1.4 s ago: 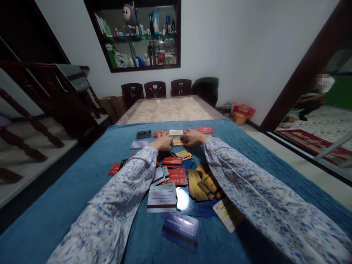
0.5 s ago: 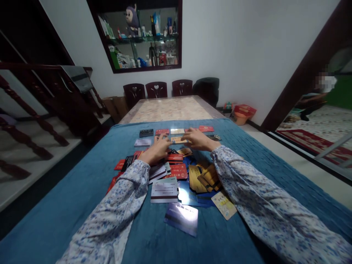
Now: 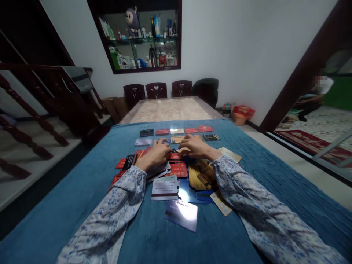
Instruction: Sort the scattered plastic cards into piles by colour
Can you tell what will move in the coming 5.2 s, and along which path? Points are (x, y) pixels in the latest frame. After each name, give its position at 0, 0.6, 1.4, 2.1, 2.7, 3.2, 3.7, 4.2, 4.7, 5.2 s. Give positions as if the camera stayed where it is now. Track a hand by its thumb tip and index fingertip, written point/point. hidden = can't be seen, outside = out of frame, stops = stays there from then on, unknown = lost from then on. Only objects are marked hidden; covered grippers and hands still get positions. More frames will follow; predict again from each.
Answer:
small stack of red cards: (175, 156) (175, 156) (177, 155) (178, 154) (177, 151) (176, 150) (175, 149) stops
left hand: (166, 155)/(170, 158) (164, 160)/(174, 161) (169, 159)/(176, 161) (172, 156)/(177, 157) (167, 151)/(176, 151) (167, 150)/(174, 148) (164, 148)/(170, 147) (164, 149)/(169, 148) (165, 148)/(169, 146) (167, 151)/(171, 145)
right hand: (181, 153)/(178, 151) (180, 161)/(179, 159) (187, 159)/(184, 159) (189, 153)/(184, 154) (186, 147)/(183, 149) (185, 147)/(180, 145) (185, 149)/(179, 144) (184, 149)/(177, 143) stops

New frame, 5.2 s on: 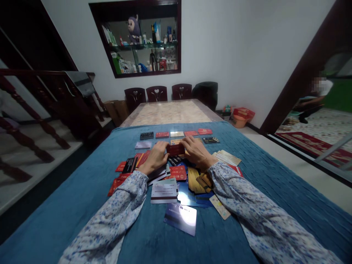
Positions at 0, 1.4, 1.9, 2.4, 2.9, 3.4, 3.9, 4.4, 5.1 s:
small stack of red cards: (175, 150) (170, 147) (163, 137) stops
left hand: (167, 154)/(170, 148) (164, 152)/(167, 145) (158, 143)/(160, 137) (157, 139)/(159, 136) (157, 139)/(159, 137) (157, 139)/(159, 138) (157, 140)/(159, 138) (156, 140)/(160, 138) (158, 140)/(164, 135)
right hand: (183, 151)/(178, 144) (180, 151)/(176, 144) (172, 141)/(171, 136) (169, 137)/(168, 135) stops

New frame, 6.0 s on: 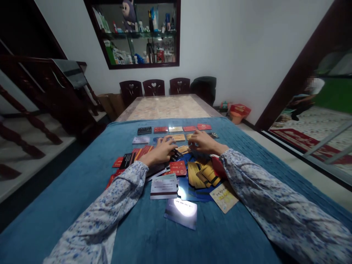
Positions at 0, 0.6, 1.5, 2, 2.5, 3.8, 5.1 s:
loose bunch of gold cards: (202, 175) (202, 175) (201, 178) (207, 170) (210, 174) stops
left hand: (171, 153)/(179, 150) (182, 164)/(187, 165) (181, 182)/(187, 175) (176, 172)/(178, 171) (186, 172)/(186, 166) (174, 171)/(171, 171) (181, 175)/(179, 174)
right hand: (190, 147)/(189, 147) (189, 160)/(186, 156) (194, 193)/(186, 173) (196, 175)/(193, 168) (191, 169)/(187, 159) (191, 166)/(188, 167) (193, 169)/(187, 165)

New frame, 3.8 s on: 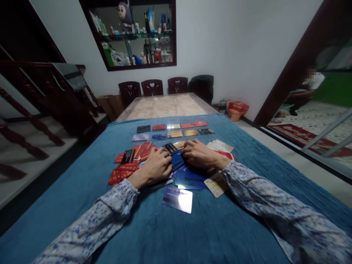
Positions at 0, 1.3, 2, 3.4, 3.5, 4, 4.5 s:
small stack of blue cards: (177, 160) (180, 157) (180, 155) (175, 152) (175, 152) (173, 149) (173, 149)
left hand: (172, 165)/(169, 165) (178, 168)/(177, 168) (173, 161)/(175, 163) (165, 154)/(172, 150) (164, 153)/(171, 149) (161, 150)/(167, 146) (160, 150)/(166, 143)
right hand: (188, 160)/(185, 161) (190, 163)/(184, 159) (186, 154)/(184, 156) (185, 148)/(181, 147) (185, 149)/(180, 147) (182, 150)/(176, 144) (182, 149)/(177, 143)

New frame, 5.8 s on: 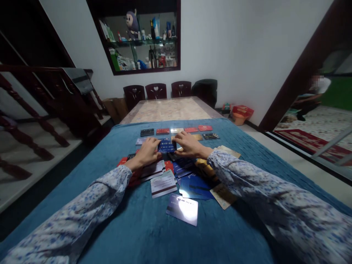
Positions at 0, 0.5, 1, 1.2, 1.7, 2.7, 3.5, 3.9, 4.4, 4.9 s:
small stack of blue cards: (167, 146) (162, 140) stops
left hand: (159, 153)/(163, 144) (155, 147)/(158, 140) (155, 147)/(158, 142) (155, 147)/(158, 143) (155, 146)/(159, 144) (154, 146)/(160, 144) (157, 146)/(165, 141) (161, 156)/(174, 146) (165, 159)/(179, 150) (166, 157)/(176, 153)
right hand: (175, 152)/(172, 143) (170, 146)/(169, 141) (170, 145)/(169, 141) (170, 144)/(169, 142) (170, 144)/(169, 142) (171, 145)/(170, 143) (177, 150)/(178, 147) (175, 156)/(180, 152) stops

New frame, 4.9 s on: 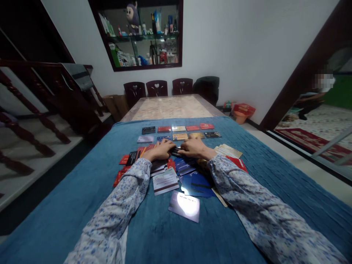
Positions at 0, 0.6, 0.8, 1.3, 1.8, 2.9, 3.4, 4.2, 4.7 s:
black card with pale lettering: (176, 151) (178, 150) (179, 150) (179, 150) (180, 150) (179, 149) (180, 149) (171, 144) (160, 141)
left hand: (167, 154)/(177, 151) (173, 154)/(176, 150) (173, 155)/(176, 149) (172, 155)/(173, 150) (173, 154)/(174, 150) (173, 155)/(173, 150) (174, 155)/(173, 149) (165, 151)/(166, 145) (154, 147)/(155, 143)
right hand: (178, 152)/(183, 151) (181, 154)/(184, 150) (182, 154)/(183, 149) (181, 155)/(182, 149) (184, 154)/(185, 148) (186, 154)/(184, 146) (187, 153)/(185, 146) (179, 151)/(178, 144) (168, 149)/(168, 141)

